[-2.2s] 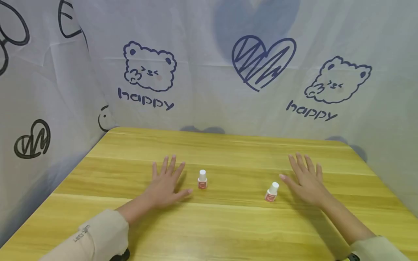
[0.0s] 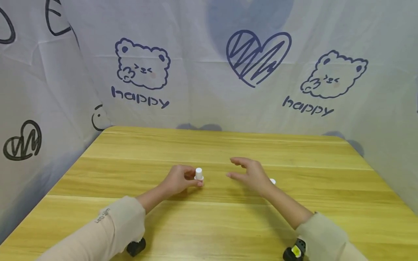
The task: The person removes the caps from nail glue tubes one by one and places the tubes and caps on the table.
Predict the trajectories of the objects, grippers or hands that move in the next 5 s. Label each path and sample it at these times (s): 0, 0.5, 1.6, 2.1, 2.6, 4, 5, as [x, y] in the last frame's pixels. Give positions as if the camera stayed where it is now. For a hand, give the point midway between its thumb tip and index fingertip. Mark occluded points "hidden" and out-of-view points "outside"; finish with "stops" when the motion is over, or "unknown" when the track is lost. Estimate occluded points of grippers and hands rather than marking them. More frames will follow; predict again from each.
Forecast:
right hand: [226, 165] [215, 166] [197, 169] [195, 172] stops

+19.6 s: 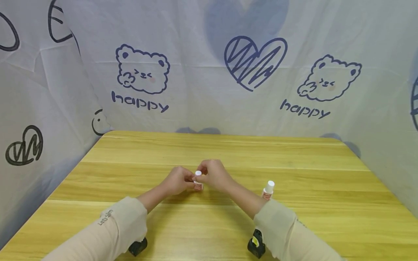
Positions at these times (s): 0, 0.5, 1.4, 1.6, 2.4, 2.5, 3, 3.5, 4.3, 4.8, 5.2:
white nail glue cap with brush: [199, 175] [198, 174] [200, 171] [201, 170] [205, 171] [205, 171] [208, 173] [210, 176] [213, 177] [214, 180] [215, 182]
right hand: [195, 175] [196, 175] [198, 171] [198, 171] [203, 171] [203, 171] [208, 172] [208, 176] [210, 178] stops

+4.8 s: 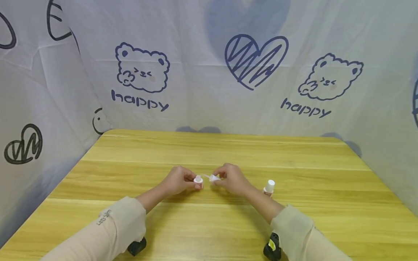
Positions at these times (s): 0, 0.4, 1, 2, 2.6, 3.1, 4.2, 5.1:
left hand: [199, 182] [199, 183] [199, 183] [199, 181] [198, 173] [199, 161] [232, 159] [258, 181]
right hand: [210, 178] [211, 179] [214, 180] [217, 182] [222, 179] [229, 163] [261, 167] [270, 173]

